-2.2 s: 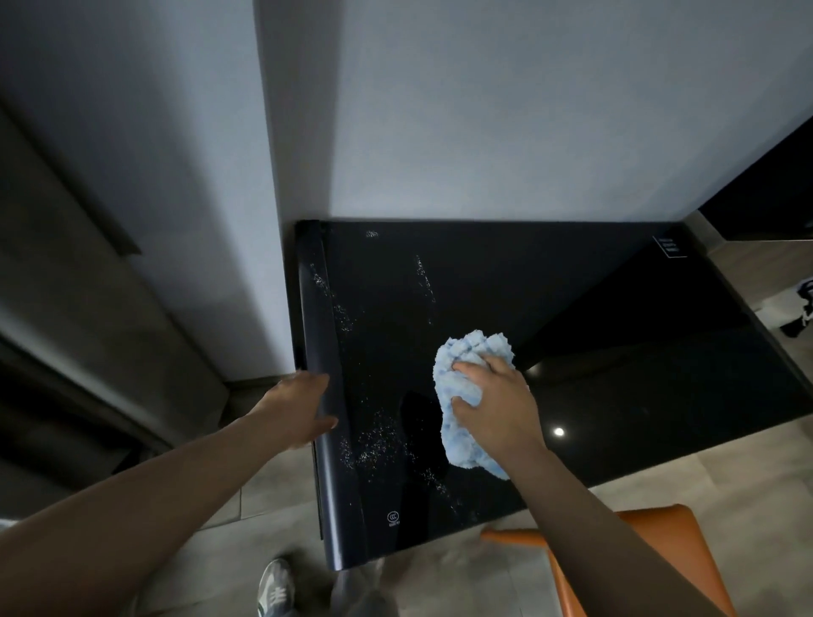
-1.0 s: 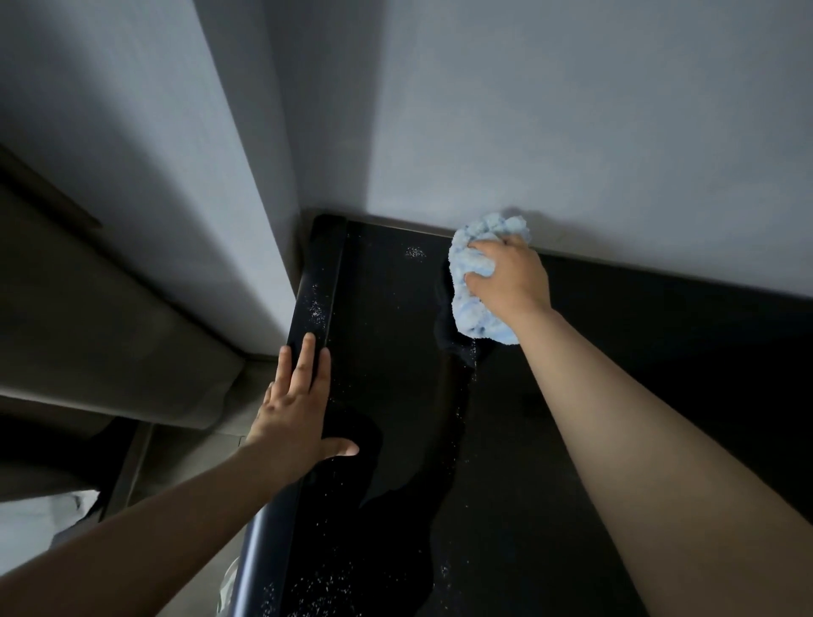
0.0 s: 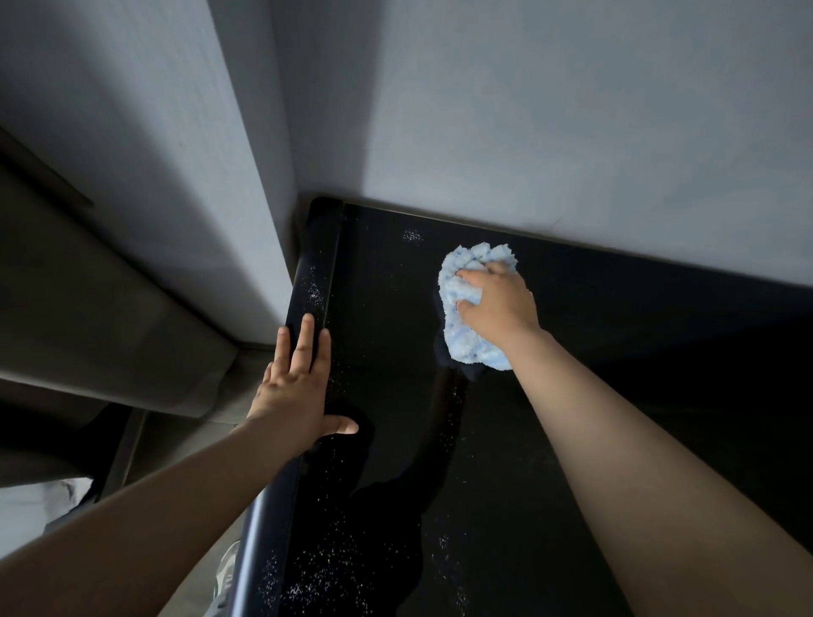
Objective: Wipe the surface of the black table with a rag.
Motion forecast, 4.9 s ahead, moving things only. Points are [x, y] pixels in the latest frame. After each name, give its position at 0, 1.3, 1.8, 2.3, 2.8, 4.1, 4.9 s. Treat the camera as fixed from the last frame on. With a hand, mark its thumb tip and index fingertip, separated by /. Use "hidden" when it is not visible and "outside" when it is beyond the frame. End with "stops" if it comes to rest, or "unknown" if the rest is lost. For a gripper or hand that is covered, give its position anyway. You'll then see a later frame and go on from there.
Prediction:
light blue fluffy rag: [480, 305] [482, 409] [479, 465] [474, 540] [471, 595] outside outside
left hand: [363, 426]/[324, 325] [360, 427]/[323, 326] [343, 506]/[330, 388] [296, 606]/[315, 442] [295, 602]/[318, 438] outside/[310, 552] outside/[291, 519]
right hand: [462, 297]/[460, 272] [460, 401]/[463, 362] [457, 455]/[462, 411] [455, 527]/[463, 479] [449, 582]/[464, 530] outside outside

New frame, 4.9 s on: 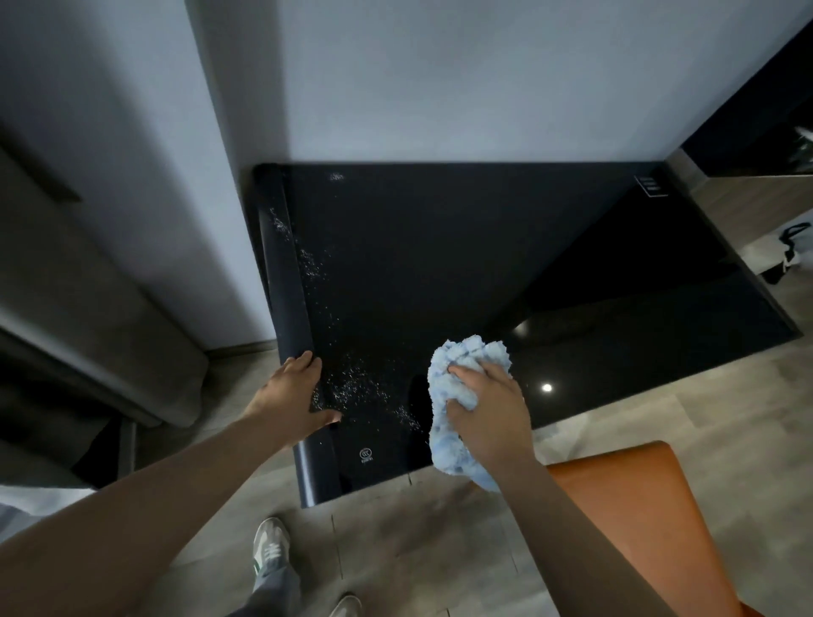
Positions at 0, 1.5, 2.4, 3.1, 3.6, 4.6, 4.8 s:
light blue fluffy rag: [470, 411] [372, 177] [362, 187] [376, 219] [388, 249] [409, 324] [412, 343]
left hand: [343, 411]/[318, 348] [335, 282]/[291, 246] [336, 287]/[291, 251] [334, 282]/[290, 246] [326, 285]/[293, 247] [334, 377]/[316, 305] [332, 378]/[316, 305]
right hand: [455, 401]/[452, 363] [356, 172]/[351, 156] [351, 184]/[341, 173] [363, 216]/[355, 202] [373, 247]/[366, 230] [393, 320]/[388, 298] [397, 340]/[393, 316]

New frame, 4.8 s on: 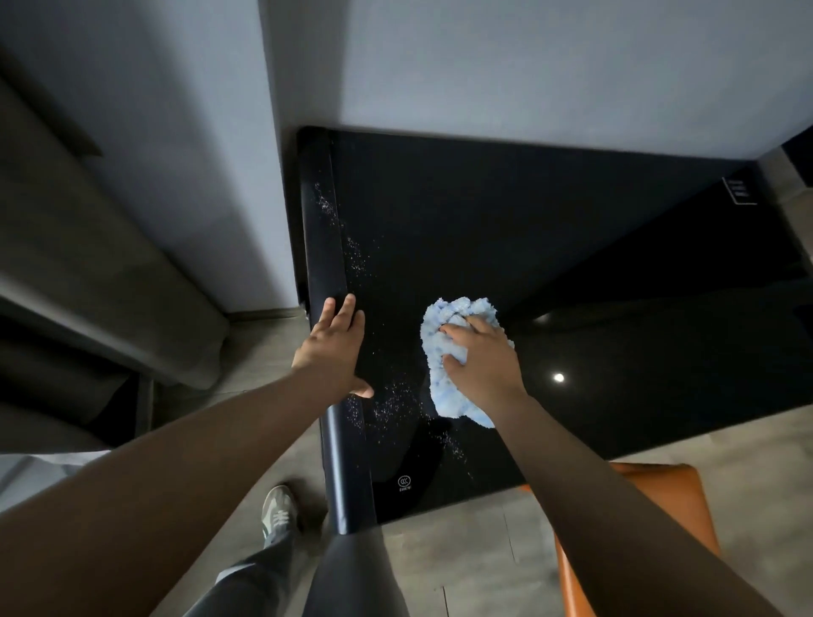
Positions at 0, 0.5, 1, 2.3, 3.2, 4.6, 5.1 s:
light blue fluffy rag: [462, 360] [470, 411] [476, 473] [513, 461] [437, 202] [399, 185] [407, 223]
left hand: [373, 393]/[359, 306] [371, 393]/[360, 306] [375, 479]/[358, 376] [366, 449]/[349, 363] [348, 274]/[323, 235] [347, 266]/[324, 227] [349, 278]/[327, 228]
right hand: [446, 355]/[443, 325] [452, 407]/[451, 372] [458, 465]/[458, 424] [491, 451]/[493, 402] [420, 197]/[415, 167] [383, 182]/[374, 162] [391, 221]/[381, 198]

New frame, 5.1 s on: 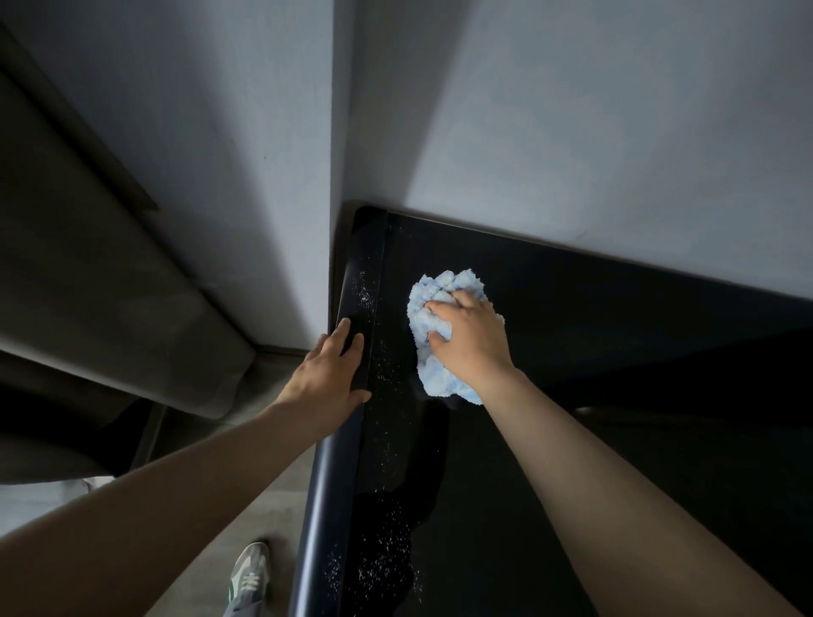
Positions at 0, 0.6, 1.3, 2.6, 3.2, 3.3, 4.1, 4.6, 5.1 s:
light blue fluffy rag: [451, 336] [444, 402] [437, 487] outside outside outside [485, 608] [472, 372] [443, 259]
left hand: [371, 391]/[360, 326] [356, 512]/[354, 395] [332, 569]/[345, 438] outside/[331, 544] outside/[326, 558] outside/[327, 558] [307, 566]/[307, 479] [350, 448]/[332, 391] [368, 376]/[344, 333]
right hand: [432, 331]/[428, 301] [425, 400]/[424, 365] [419, 484]/[420, 445] outside outside outside [462, 583]/[473, 522] [451, 361]/[450, 322] [421, 253]/[414, 226]

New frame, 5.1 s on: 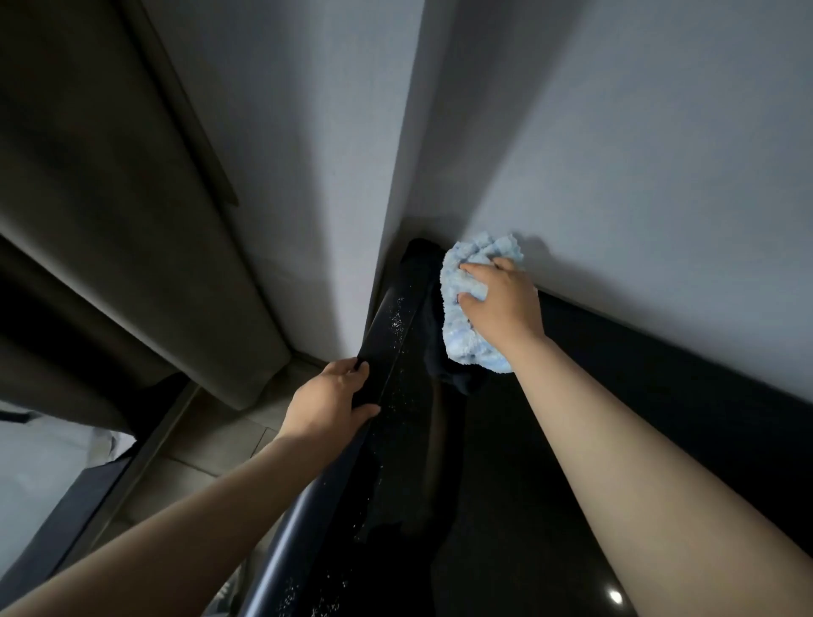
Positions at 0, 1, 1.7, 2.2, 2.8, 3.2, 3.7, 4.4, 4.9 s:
light blue fluffy rag: [483, 303] [468, 287] [458, 322] [450, 349] [436, 390] [428, 416] [415, 453] [400, 493] [389, 525]
left hand: [378, 401]/[367, 353] [379, 405]/[371, 352] [378, 405]/[369, 351] [358, 421]/[351, 370] [350, 440]/[345, 393] [350, 442]/[346, 398] [343, 451]/[341, 406] [326, 498]/[327, 437] [325, 500]/[325, 442]
right hand: [462, 293]/[461, 265] [448, 277]/[444, 252] [434, 313]/[433, 281] [426, 340]/[425, 306] [413, 380]/[414, 340] [404, 408]/[404, 364] [390, 444]/[392, 397] [376, 485]/[379, 434] [357, 525]/[366, 468]

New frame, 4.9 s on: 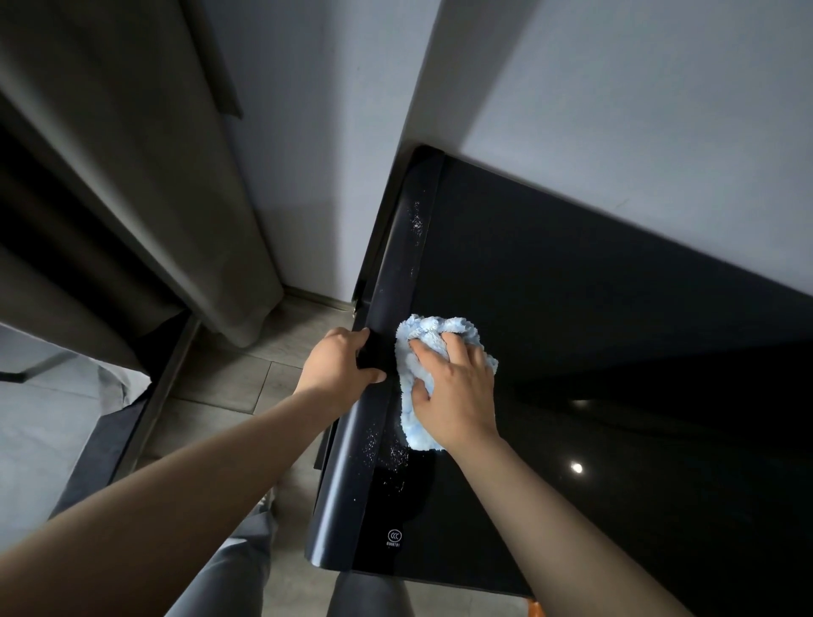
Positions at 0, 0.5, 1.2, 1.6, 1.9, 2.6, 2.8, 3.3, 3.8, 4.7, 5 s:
light blue fluffy rag: [442, 382] [438, 401] [425, 445] [417, 473] [411, 506] [391, 585] [387, 602] outside outside [381, 344] [434, 245]
left hand: [382, 375]/[370, 333] [369, 412]/[349, 375] [370, 418]/[358, 401] [370, 414]/[356, 399] [369, 413]/[358, 395] [369, 411]/[359, 390] [368, 412]/[359, 392] [349, 453]/[336, 429] [258, 582]/[261, 509] [214, 277]/[230, 250] [272, 231]/[285, 202]
right hand: [416, 386]/[415, 344] [416, 405]/[413, 362] [406, 444]/[407, 400] [397, 471]/[403, 422] [389, 503]/[395, 451] [368, 584]/[377, 525] [363, 607]/[373, 545] outside outside [364, 319]/[377, 278] [419, 227]/[424, 197]

